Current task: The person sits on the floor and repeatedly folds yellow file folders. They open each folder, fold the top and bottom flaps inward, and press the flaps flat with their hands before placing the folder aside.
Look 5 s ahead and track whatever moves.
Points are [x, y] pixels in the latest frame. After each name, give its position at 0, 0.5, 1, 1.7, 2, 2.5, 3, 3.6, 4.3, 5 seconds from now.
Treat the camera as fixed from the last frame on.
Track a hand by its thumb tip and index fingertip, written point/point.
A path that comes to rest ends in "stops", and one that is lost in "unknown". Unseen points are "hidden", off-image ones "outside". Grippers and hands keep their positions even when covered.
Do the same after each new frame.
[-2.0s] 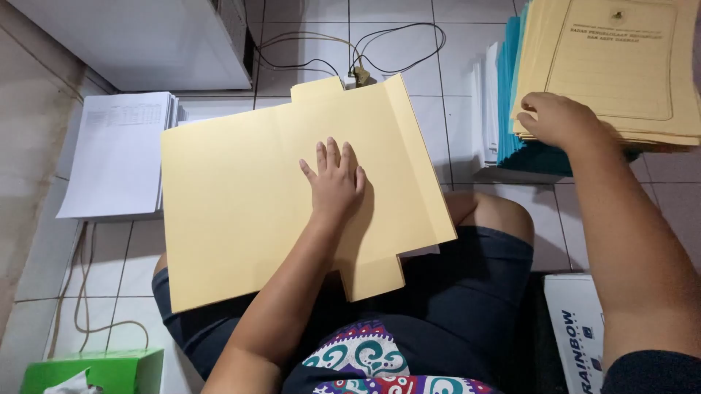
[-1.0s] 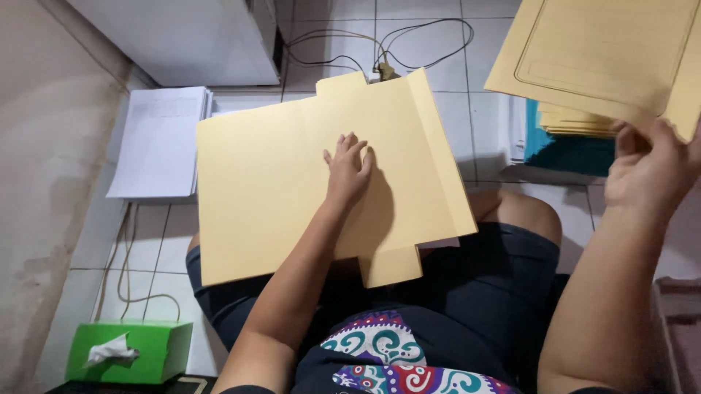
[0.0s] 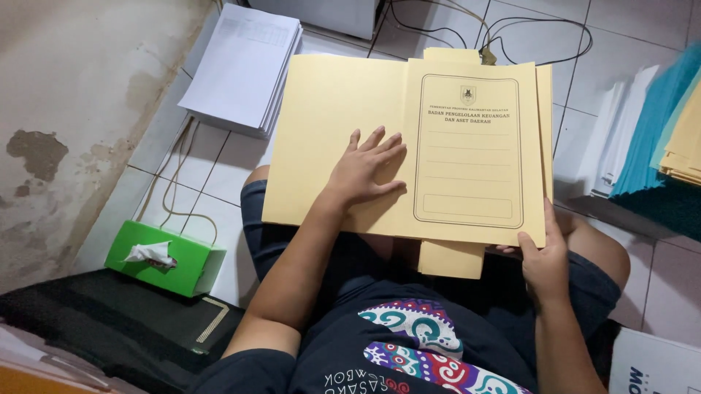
yellow printed file folder: [472, 151] [469, 152] [467, 151] [469, 156] [467, 157] [466, 158] [472, 140] [414, 145] [428, 146] [434, 163]
left hand: [405, 188]/[406, 146] [407, 201]/[405, 145] [406, 201]/[403, 147] [404, 206]/[405, 147] [405, 207]/[403, 150] [404, 208]/[403, 152] [396, 176]/[408, 153] [180, 122]/[222, 86] [422, 123]/[417, 97] [438, 132]/[428, 99]
right hand: [521, 233]/[546, 196] [521, 237]/[542, 205] [530, 228]/[543, 202] [528, 215]/[571, 195] [513, 226]/[538, 210] [528, 211]/[525, 200] [455, 187]/[449, 166] [406, 208]/[398, 178] [418, 193]/[427, 160] [514, 133]/[527, 110]

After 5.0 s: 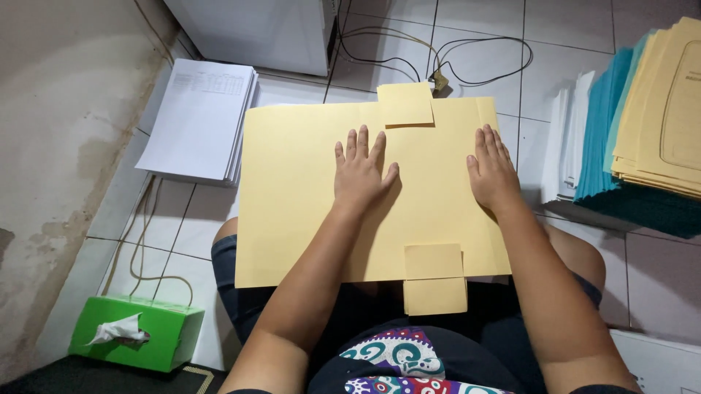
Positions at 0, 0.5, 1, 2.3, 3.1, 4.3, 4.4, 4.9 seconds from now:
yellow printed file folder: [399, 195] [400, 197] [402, 197] [399, 192] [400, 191] [394, 191] [395, 192] [410, 182]
left hand: [396, 166]/[383, 135] [399, 166]/[379, 133] [396, 161]/[378, 132] [393, 162]/[379, 133] [389, 158]/[369, 131] [390, 117]/[370, 98] [393, 130]/[375, 108] [405, 184]/[395, 156]
right hand: [469, 156]/[479, 133] [469, 166]/[478, 139] [449, 170]/[452, 141] [385, 133]/[394, 107] [433, 112]/[449, 95] [461, 191]/[484, 164] [461, 190]/[483, 164] [407, 257]/[424, 205]

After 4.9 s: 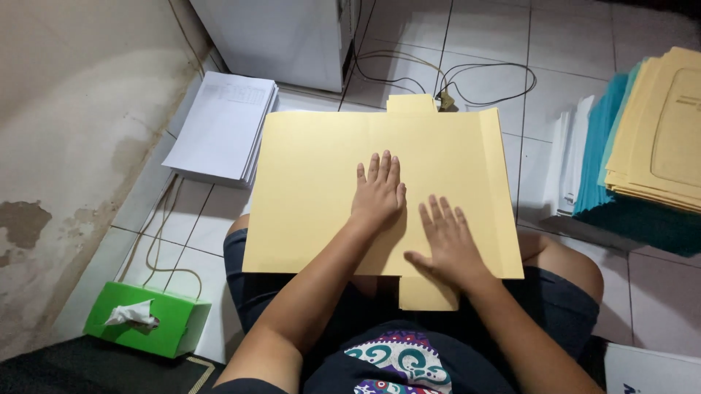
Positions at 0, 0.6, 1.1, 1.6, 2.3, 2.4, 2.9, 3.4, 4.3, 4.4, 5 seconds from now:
yellow printed file folder: [410, 186] [411, 194] [410, 195] [407, 193] [404, 196] [416, 198] [379, 202] [374, 193] stops
yellow printed file folder: [668, 126] [668, 126] [668, 126] [668, 126] [668, 126] [668, 126] [668, 126] outside outside outside outside
left hand: [404, 186]/[396, 161] [402, 188]/[395, 163] [400, 185]/[390, 161] [394, 180]/[380, 156] [399, 150]/[387, 129] [418, 177]/[404, 150] [507, 211]/[508, 184] [591, 198]/[614, 170] [610, 198]/[634, 160] [611, 192]/[622, 159] [626, 170]/[619, 155]
right hand: [404, 255]/[421, 207] [461, 180]/[497, 157] [378, 131]/[398, 111] [453, 158]/[479, 141] [453, 200]/[479, 176] [453, 200]/[480, 176] [507, 204]/[503, 184] [625, 181]/[654, 165] [646, 176]/[651, 167] [641, 174]/[650, 165] outside

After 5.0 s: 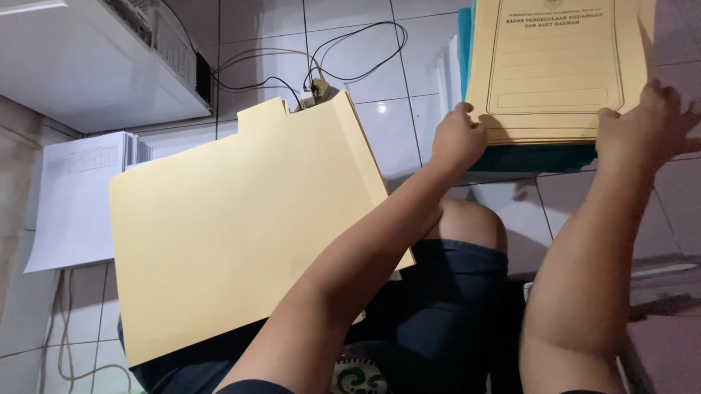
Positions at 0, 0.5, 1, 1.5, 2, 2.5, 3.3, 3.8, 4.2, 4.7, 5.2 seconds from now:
yellow printed file folder: [556, 57] [503, 85] [355, 133] [328, 184] [329, 185] [328, 186] [329, 181] [328, 181] [328, 181] [322, 189] [305, 172]
left hand: [475, 127]/[470, 110] [425, 125]/[431, 135] [233, 274]/[251, 283] [227, 249]/[226, 227] [246, 270]/[232, 233] [254, 286]/[231, 235] [260, 286]/[236, 232] [261, 285]/[237, 230] [260, 286]/[238, 231] [258, 287]/[238, 238] [247, 258]/[249, 231]
right hand: [612, 117]/[653, 85] [561, 146]/[563, 135] [393, 209]/[392, 177] [363, 223]/[367, 187] [369, 224]/[370, 184] [369, 226]/[369, 186] [367, 225]/[367, 187] [368, 225]/[368, 186] [368, 225]/[368, 188] [350, 206]/[348, 192] [303, 221]/[302, 208]

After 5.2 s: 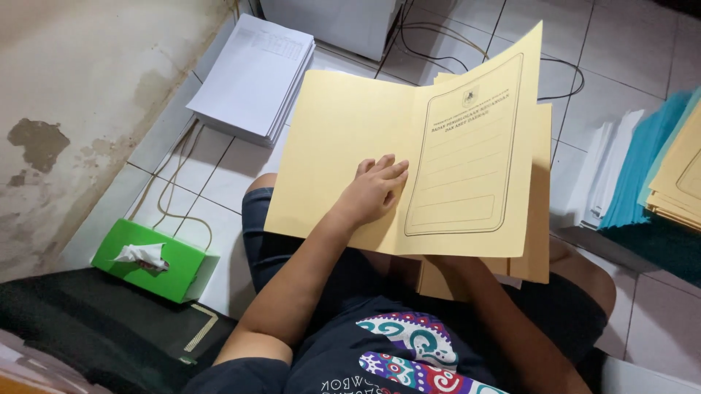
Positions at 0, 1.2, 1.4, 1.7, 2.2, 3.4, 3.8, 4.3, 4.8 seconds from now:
yellow printed file folder: [466, 153] [430, 173] [440, 172] [437, 177] [435, 181] [436, 182] [436, 183] [431, 184] [412, 172]
left hand: [392, 197]/[408, 176] [430, 141]/[431, 122] [436, 148]/[432, 123] [437, 152]/[429, 123] [438, 156]/[430, 125] [446, 150]/[430, 119] [444, 151]/[430, 120] [448, 152]/[433, 121] [349, 119]/[312, 98]
right hand: [483, 193]/[475, 182] [407, 224]/[405, 197] [408, 222]/[408, 202] [444, 206]/[456, 182] [485, 198]/[507, 178] [515, 138]/[525, 118] [514, 214]/[528, 190] [510, 126]/[521, 109] [506, 183]/[528, 164]

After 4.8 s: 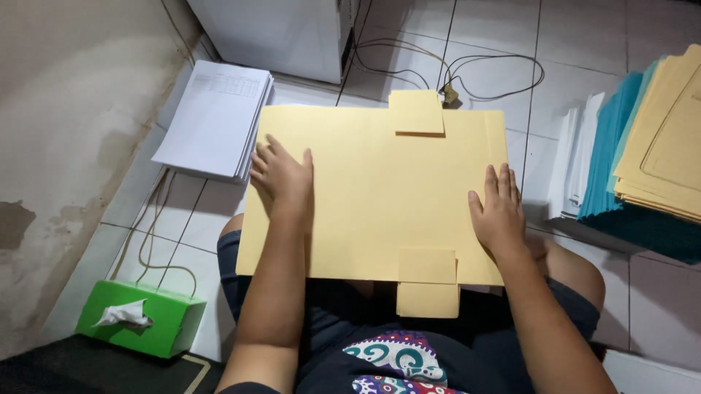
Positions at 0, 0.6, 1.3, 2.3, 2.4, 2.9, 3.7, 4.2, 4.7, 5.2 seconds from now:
yellow printed file folder: [378, 195] [374, 199] [396, 209] [395, 208] [395, 208] [397, 206] [397, 210] [395, 200] stops
left hand: [308, 153]/[268, 138] [295, 156]/[267, 147] [396, 191]/[389, 159] [393, 190]/[384, 160] [393, 190]/[385, 159] [395, 191]/[386, 160] [398, 196]/[389, 160] [386, 189]/[381, 158] stops
right hand: [471, 193]/[490, 170] [471, 199]/[496, 179] [462, 198]/[482, 173] [453, 265]/[435, 211] [439, 285]/[434, 220] [407, 294]/[390, 251] [406, 261]/[416, 216] [392, 158]/[409, 139] [386, 135]/[408, 112] [395, 120]/[409, 115]

